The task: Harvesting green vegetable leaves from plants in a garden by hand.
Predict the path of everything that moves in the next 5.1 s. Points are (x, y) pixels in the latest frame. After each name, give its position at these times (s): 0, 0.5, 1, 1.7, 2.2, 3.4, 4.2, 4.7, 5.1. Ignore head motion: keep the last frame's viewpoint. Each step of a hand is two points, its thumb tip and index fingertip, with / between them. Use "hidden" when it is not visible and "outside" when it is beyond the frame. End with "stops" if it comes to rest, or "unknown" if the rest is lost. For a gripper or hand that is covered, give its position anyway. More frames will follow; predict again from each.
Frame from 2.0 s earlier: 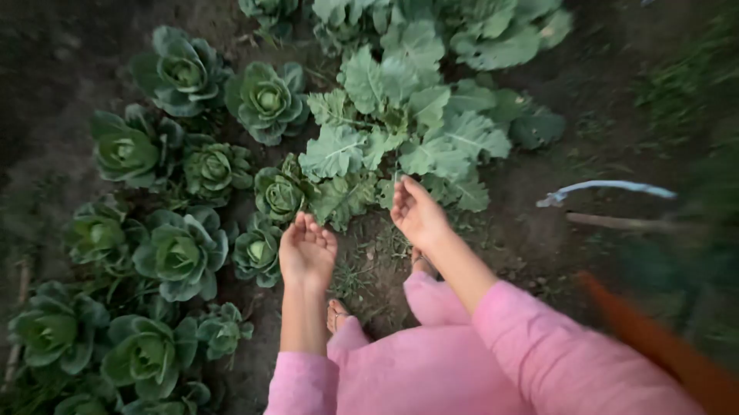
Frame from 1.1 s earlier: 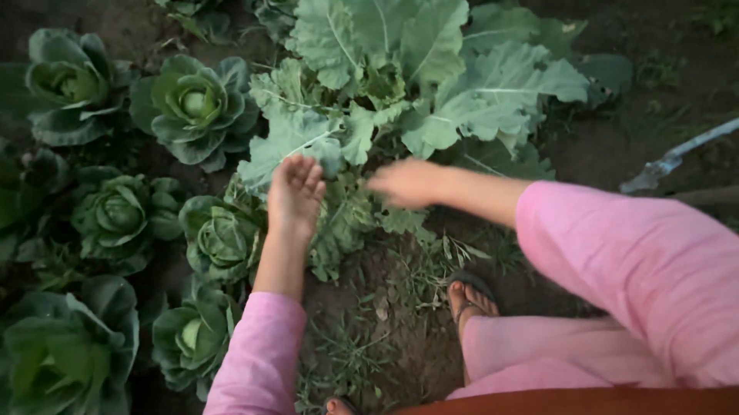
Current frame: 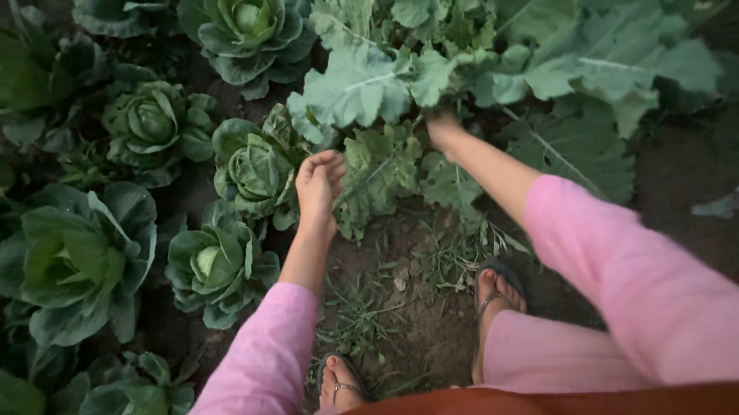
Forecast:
bunch of large green leaves: (376, 175) (361, 163) (372, 182) (356, 284) (340, 306) hidden outside outside outside
left hand: (325, 165)/(331, 156) (287, 158)/(292, 151) (295, 163)/(303, 154) (382, 174)/(367, 140) (330, 154)/(332, 134) outside (570, 6)/outside outside outside
right hand: (425, 112)/(422, 112) (438, 75)/(430, 77) (448, 97)/(455, 86) (377, 130)/(372, 136) (499, 150)/(492, 123) (599, 35)/(621, 21) outside outside outside

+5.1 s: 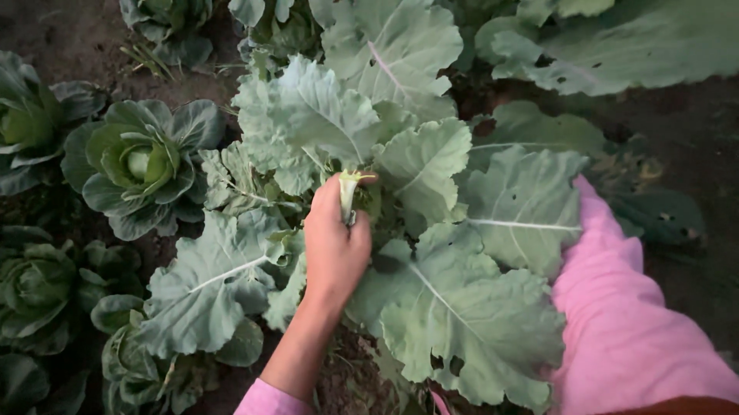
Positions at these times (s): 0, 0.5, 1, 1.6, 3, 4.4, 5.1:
bunch of large green leaves: (351, 196) (331, 198) (327, 204) (336, 216) hidden outside (181, 358)
dark leaf with holes: (647, 202) (647, 202) (650, 230) (653, 255) outside hidden hidden
left hand: (355, 215)/(365, 179) (339, 212)/(346, 176) (335, 220)/(341, 185) (343, 235)/(349, 198) unknown
right hand: (457, 132)/(451, 130) (467, 158)/(464, 151) (465, 162)/(463, 153) (517, 83)/(519, 69) unknown

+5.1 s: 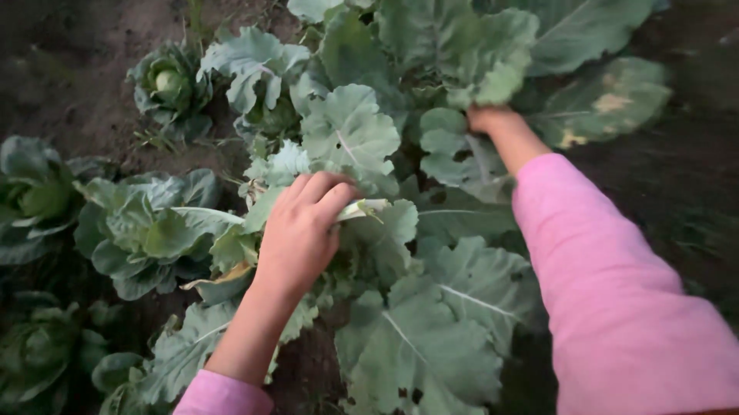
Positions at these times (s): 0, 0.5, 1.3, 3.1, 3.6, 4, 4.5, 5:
bunch of large green leaves: (214, 225) (217, 212) (222, 208) outside outside outside outside outside
leaf with yellow patches: (603, 104) (603, 104) (537, 194) hidden hidden hidden hidden hidden
left hand: (329, 219)/(353, 196) (332, 209)/(352, 186) (331, 206)/(353, 179) outside unknown
right hand: (472, 105)/(468, 94) (455, 116)/(455, 108) (453, 128)/(456, 123) outside outside outside outside/(182, 386) outside

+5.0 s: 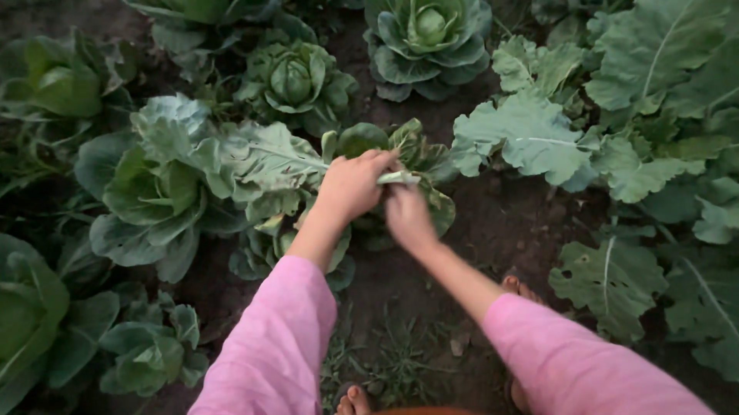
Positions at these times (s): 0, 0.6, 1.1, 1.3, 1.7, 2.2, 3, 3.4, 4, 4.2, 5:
handful of small cabbage leaves: (421, 148) (421, 148) (421, 148) (418, 141) (421, 150) (411, 149) (432, 159) (429, 144) (425, 122) (408, 133) (402, 155)
left hand: (374, 184)/(393, 150) (367, 192)/(384, 169) stops
right hand: (391, 194)/(387, 168) (407, 164)/(409, 146) (408, 163)/(412, 155) (418, 157)/(417, 157) (426, 161)/(423, 160) (419, 176)/(409, 152) (437, 169)/(433, 157) (468, 132)/(478, 120) (418, 142)/(426, 127) (422, 145)/(407, 134) (411, 169)/(406, 157)

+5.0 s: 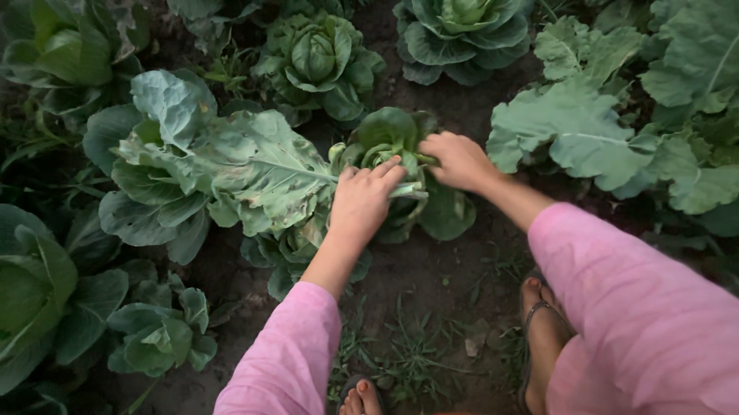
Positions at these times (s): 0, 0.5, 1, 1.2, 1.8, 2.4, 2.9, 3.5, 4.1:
bunch of large green leaves: (242, 165) (239, 169) (238, 168) (238, 170) (233, 168) (77, 254) (190, 267) (246, 184) (246, 184)
handful of small cabbage leaves: (425, 159) (495, 86) (424, 157) (425, 160) (449, 133) (404, 116) hidden hidden hidden
left hand: (380, 189)/(398, 170) (374, 190)/(391, 174) (373, 191)/(393, 170) (372, 191)/(392, 170) (369, 187)/(388, 169) (345, 114)/(317, 38) (336, 155)/(315, 87) (398, 170)/(398, 148) (399, 174)/(401, 148)
right hand: (428, 168)/(423, 155) (490, 72)/(499, 71) (436, 160)/(420, 146) (434, 154)/(428, 148) (435, 143)/(449, 134) (446, 75)/(410, 69) (405, 119)/(389, 76) (437, 138)/(433, 128) (428, 143)/(418, 133)

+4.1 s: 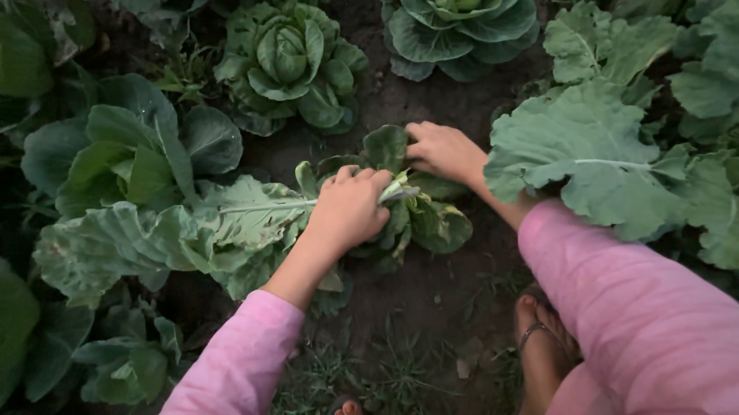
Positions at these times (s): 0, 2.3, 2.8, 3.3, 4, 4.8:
bunch of large green leaves: (202, 231) outside outside outside outside outside
left hand: (380, 211)/(382, 182) outside outside outside outside outside
right hand: (414, 167)/(403, 157) (257, 336)/(230, 319) (228, 408)/(213, 401) (242, 387)/(225, 383) (226, 365)/(226, 350) (216, 217)/(228, 203)

